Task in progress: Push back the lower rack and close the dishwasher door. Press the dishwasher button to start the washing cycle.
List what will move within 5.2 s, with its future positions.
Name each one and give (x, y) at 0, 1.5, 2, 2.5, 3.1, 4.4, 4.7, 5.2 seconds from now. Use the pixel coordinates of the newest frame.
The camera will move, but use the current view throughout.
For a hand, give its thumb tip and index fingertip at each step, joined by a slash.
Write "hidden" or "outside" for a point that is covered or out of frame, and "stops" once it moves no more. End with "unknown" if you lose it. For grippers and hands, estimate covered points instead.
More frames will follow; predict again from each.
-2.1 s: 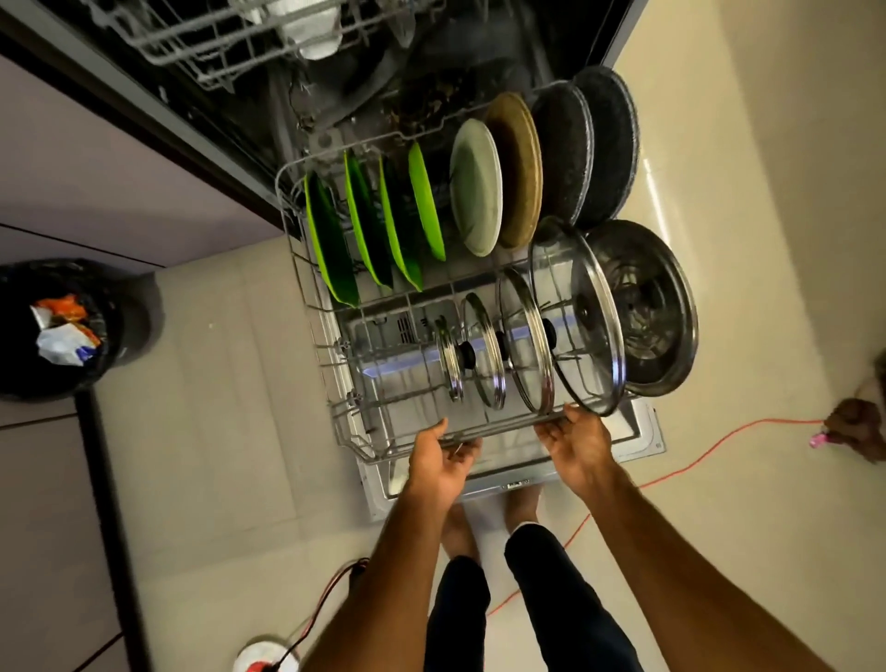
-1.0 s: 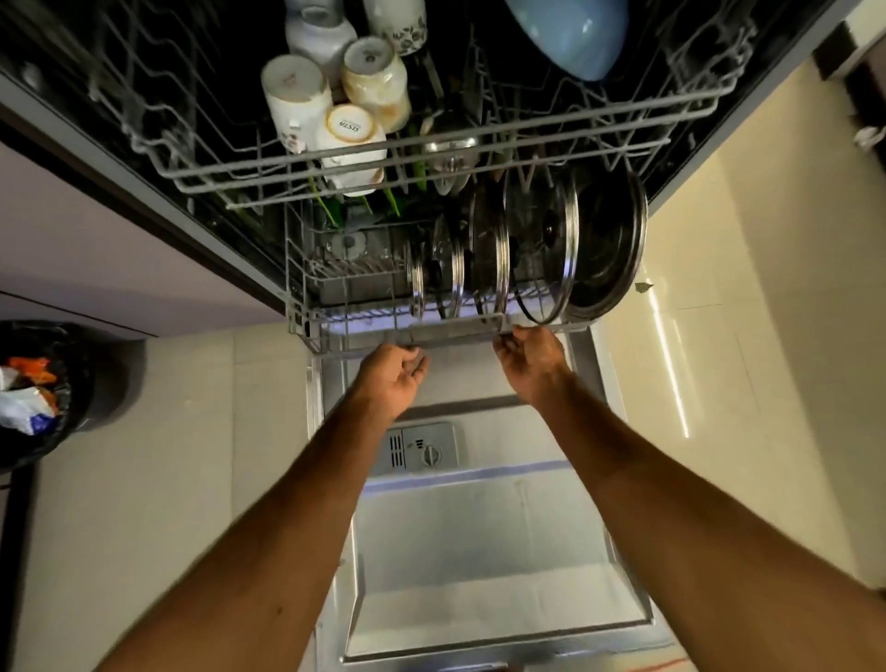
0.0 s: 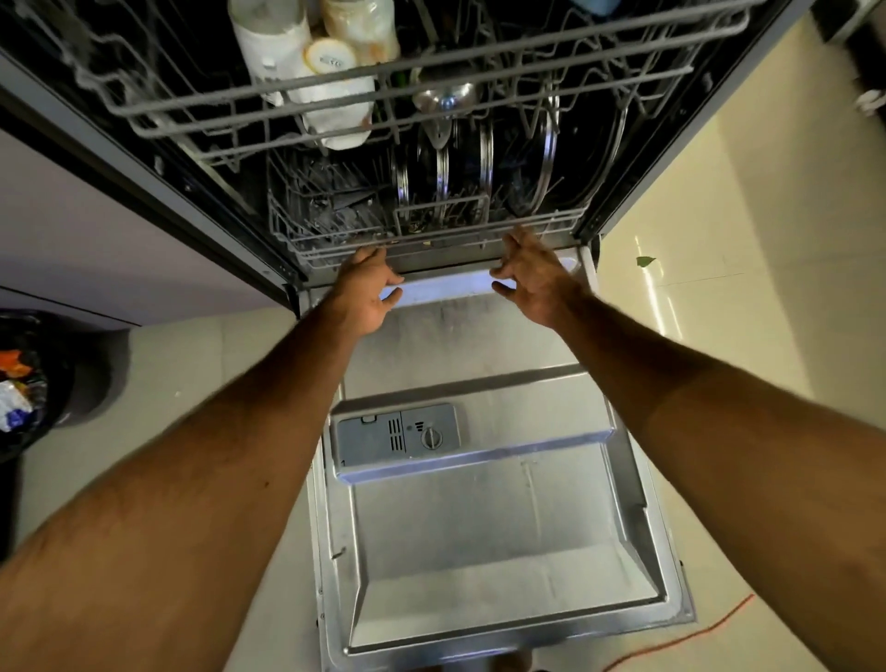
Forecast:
lower dishwasher rack with plates and lids: (436, 191) hidden (477, 227) hidden hidden hidden hidden hidden
silver dishwasher door: (482, 452) (478, 427) (506, 464) (490, 200) (454, 103) (486, 132) stops
left hand: (395, 276)/(388, 254) outside/(445, 641) outside (30, 265)/(182, 187) unknown
right hand: (499, 269)/(502, 240) (573, 628)/(546, 609) outside unknown

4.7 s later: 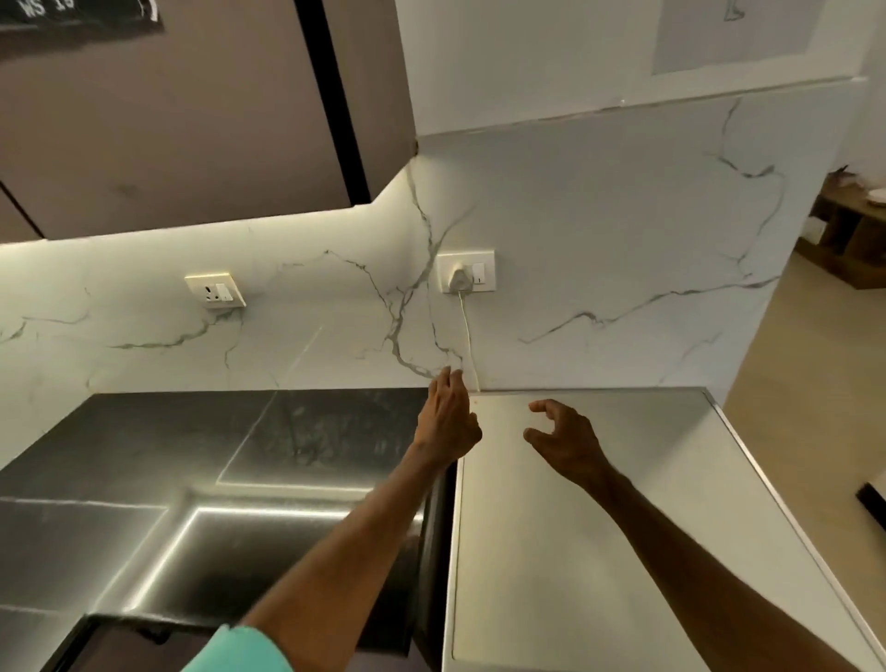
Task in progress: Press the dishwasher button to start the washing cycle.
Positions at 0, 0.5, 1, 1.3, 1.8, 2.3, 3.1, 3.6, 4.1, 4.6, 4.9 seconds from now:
left hand: (475, 420)/(459, 379) (432, 336)/(419, 277) (426, 336)/(424, 281) (425, 336)/(424, 282) (427, 336)/(426, 278) (466, 418)/(465, 390) outside outside/(477, 665) outside outside outside
right hand: (527, 432)/(533, 409) (475, 351)/(479, 337) (469, 337)/(476, 332) (467, 340)/(477, 334) (480, 350)/(485, 343) (529, 418)/(520, 391) outside outside outside outside outside

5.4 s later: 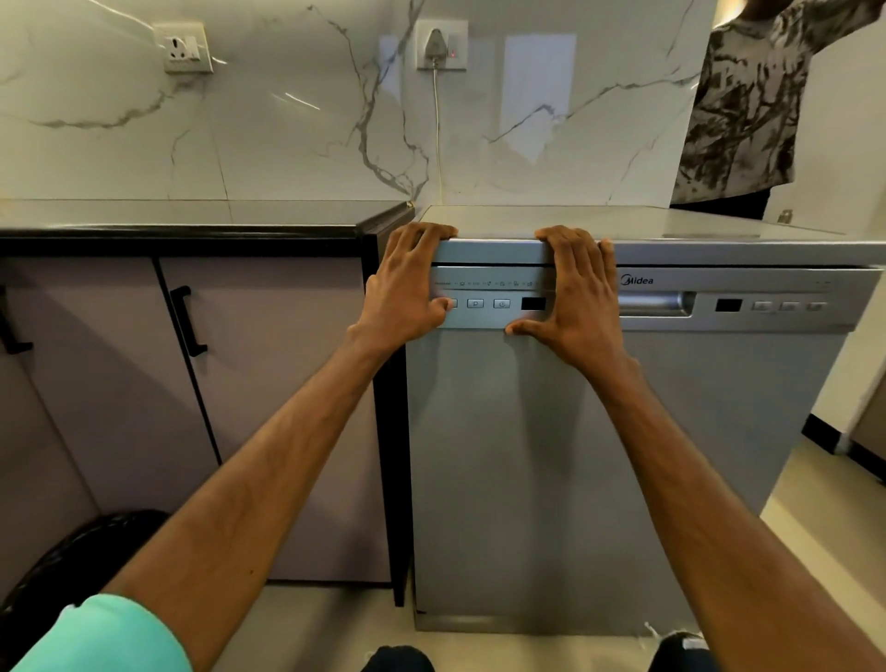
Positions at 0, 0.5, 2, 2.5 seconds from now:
left hand: (455, 300)/(450, 235) (464, 320)/(451, 234) (463, 320)/(448, 233) (471, 322)/(457, 232)
right hand: (504, 325)/(545, 235) (538, 328)/(560, 233) (532, 325)/(560, 234) (528, 323)/(557, 236)

